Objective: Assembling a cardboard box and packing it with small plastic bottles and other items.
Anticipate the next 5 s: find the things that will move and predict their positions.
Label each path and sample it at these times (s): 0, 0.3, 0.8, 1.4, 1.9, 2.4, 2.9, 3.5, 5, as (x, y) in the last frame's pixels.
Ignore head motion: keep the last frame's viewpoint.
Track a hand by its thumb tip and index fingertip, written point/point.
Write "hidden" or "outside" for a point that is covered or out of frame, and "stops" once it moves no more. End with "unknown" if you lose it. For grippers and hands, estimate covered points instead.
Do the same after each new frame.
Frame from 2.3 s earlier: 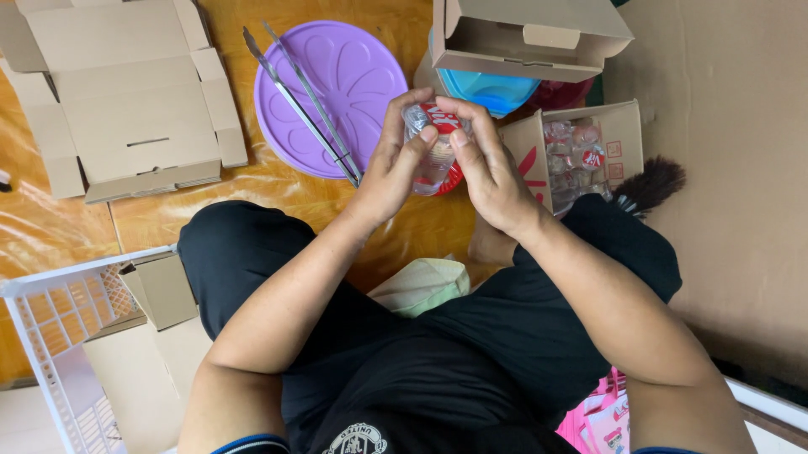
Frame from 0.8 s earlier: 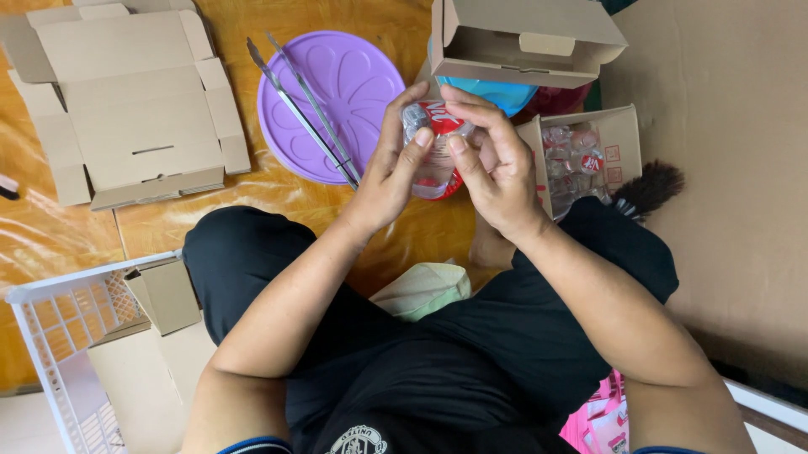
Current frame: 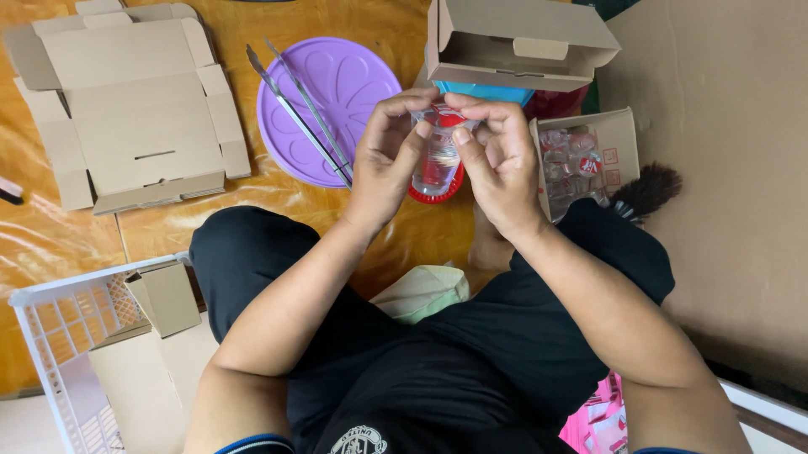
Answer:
clear sealed water cup with red label: (438, 149) (441, 148) (443, 148) (478, 141) (485, 122) (478, 110) (481, 107) (516, 117) (520, 133)
left hand: (426, 125)/(427, 101) (429, 121)/(432, 102) (438, 121)/(438, 101) (474, 105)/(476, 90) (485, 83)/(486, 68) (478, 79)/(468, 46) (479, 76)/(471, 45) (504, 76)/(512, 53) (526, 103)/(523, 74)
right hand: (459, 130)/(463, 111) (460, 131)/(466, 108) (464, 127)/(468, 112) (501, 116)/(504, 101) (510, 90)/(511, 79) (504, 73)/(505, 62) (513, 74)/(512, 57) (550, 79)/(551, 67) (562, 97)/(561, 86)

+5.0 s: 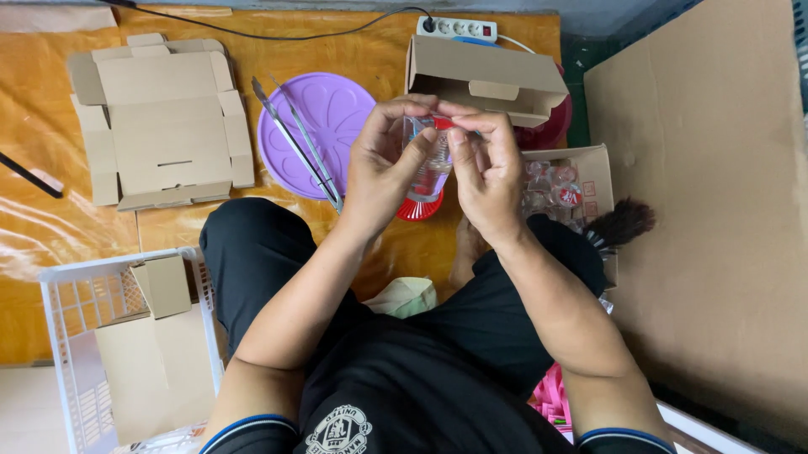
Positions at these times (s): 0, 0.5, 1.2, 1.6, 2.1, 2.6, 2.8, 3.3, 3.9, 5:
clear sealed water cup with red label: (428, 156) (426, 159) (422, 160) (420, 157) (419, 150) (413, 150) (414, 152) (412, 159) stops
left hand: (433, 133)/(427, 112) (422, 129)/(429, 110) (416, 127)/(422, 113) (424, 134)/(418, 110) (422, 128)/(419, 101) (403, 116)/(412, 101) (401, 117)/(412, 105) (410, 136)/(406, 110) (407, 137)/(415, 119) (422, 142)/(414, 115)
right hand: (458, 131)/(459, 122) (455, 131)/(453, 126) (453, 131)/(452, 125) (450, 134)/(456, 115) (445, 123)/(446, 117) (437, 123)/(440, 114) (438, 122)/(438, 112) (434, 134)/(437, 116) (439, 141)/(438, 131) (444, 138)/(441, 123)

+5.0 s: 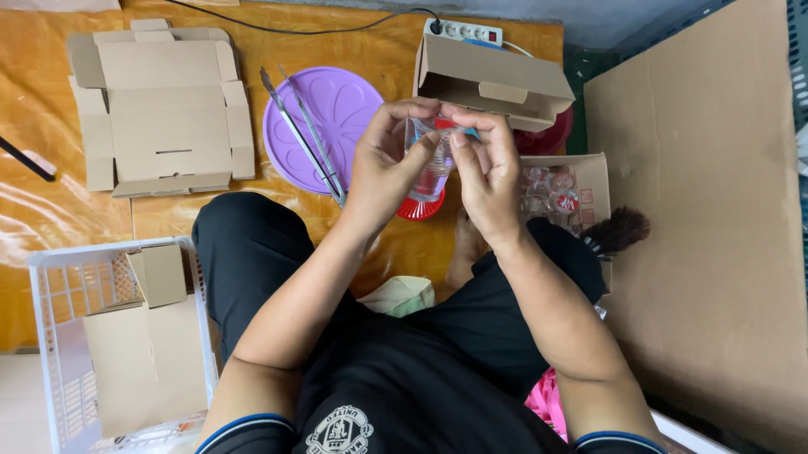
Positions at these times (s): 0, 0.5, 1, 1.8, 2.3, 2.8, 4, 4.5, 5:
clear sealed water cup with red label: (429, 158) (434, 158) (437, 159) (431, 121) (435, 121) (460, 123) (455, 137) stops
left hand: (438, 136)/(432, 110) (437, 134)/(439, 113) (430, 125)/(443, 111) (433, 118)/(403, 70) (429, 117)/(408, 71) (414, 122)/(422, 89) (450, 125)/(439, 85) (447, 127)/(444, 102) (432, 119)/(443, 101)
right hand: (461, 134)/(459, 118) (463, 132)/(460, 122) (465, 131)/(462, 123) (427, 157)/(456, 103) (432, 156)/(464, 96) (483, 141)/(470, 104) (480, 126)/(490, 84) (477, 119)/(484, 95) (475, 112)/(477, 99)

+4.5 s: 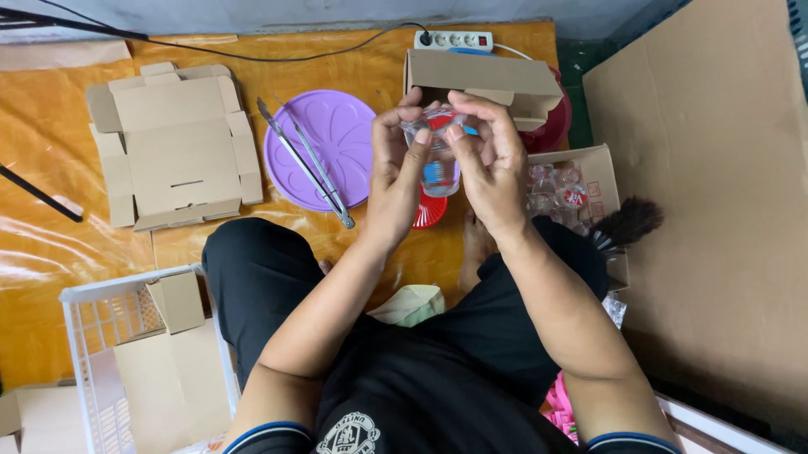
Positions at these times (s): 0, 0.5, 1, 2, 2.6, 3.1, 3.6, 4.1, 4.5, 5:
clear sealed water cup with red label: (436, 150) (433, 150) (425, 151) (564, 97) (581, 126) (514, 100) (508, 105) (500, 101) stops
left hand: (424, 139)/(419, 115) (410, 133)/(419, 115) (401, 128)/(410, 114) (418, 115)/(408, 67) (425, 70)/(421, 60) (424, 57)/(420, 50) stops
right hand: (453, 128)/(458, 105) (450, 122)/(451, 109) (445, 120)/(442, 112) (564, 109)/(579, 79) (574, 147)/(598, 109) (519, 117)/(526, 79) (522, 114)/(516, 81) (503, 95)/(504, 76) (509, 101)/(504, 76) (498, 106)/(503, 76)

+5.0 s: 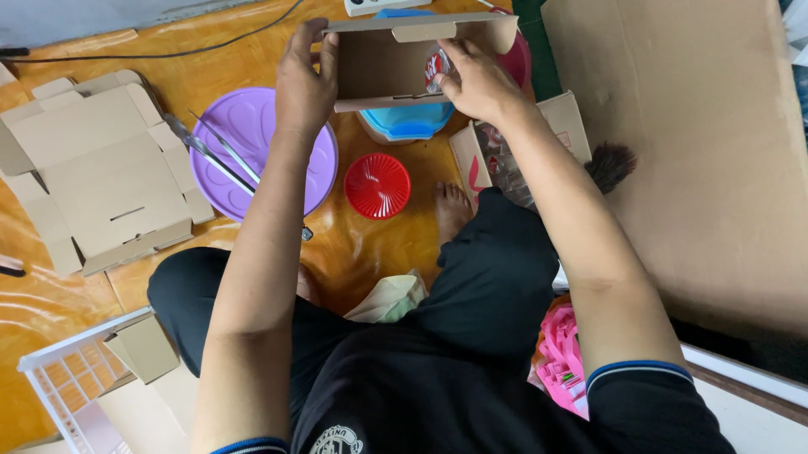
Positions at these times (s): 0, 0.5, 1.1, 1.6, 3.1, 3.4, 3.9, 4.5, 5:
left hand: (331, 37)/(328, 25) (340, 43)/(324, 14) (345, 58)/(312, 25) (134, 152)/(167, 178) (207, 176)/(211, 178) (206, 175)/(212, 177) (214, 177)/(219, 181) (218, 175)/(223, 180) (224, 173)/(229, 176)
right hand: (439, 76)/(440, 38) (437, 75)/(445, 37) (475, 95)/(476, 63) (573, 197)/(565, 189) (496, 85)/(482, 77) (482, 87)/(479, 78) (473, 91)/(469, 77) (477, 74)/(472, 65) (466, 70)/(470, 70)

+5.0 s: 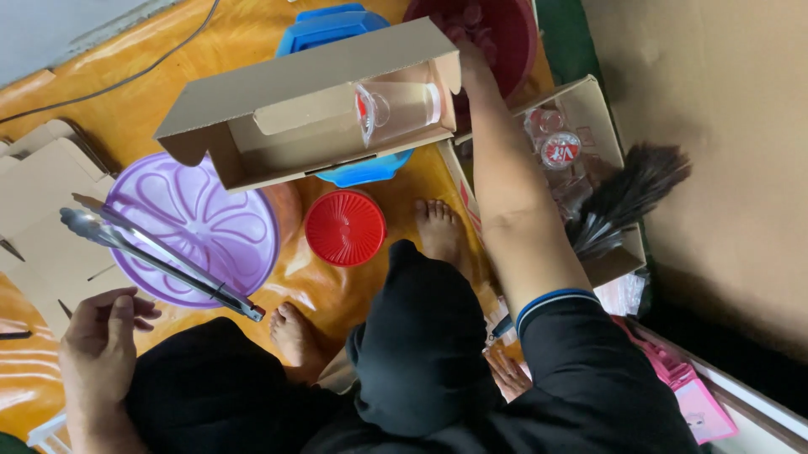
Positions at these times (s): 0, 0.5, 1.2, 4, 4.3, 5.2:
assembled brown cardboard box: (318, 108) (318, 108) (336, 102) (300, 136) stops
small red jelly cup: hidden (516, 111) (409, 105) hidden hidden hidden
left hand: (120, 297)/(133, 293) (131, 280)/(124, 268) (196, 170)/(176, 132) (114, 295)/(131, 308) (122, 296)/(131, 306) (127, 289)/(134, 304)
right hand: (451, 51)/(458, 50) (525, 85)/(528, 83) (418, 82)/(418, 79) (543, 301)/(566, 298) (575, 302)/(594, 295) (522, 248)/(523, 248)

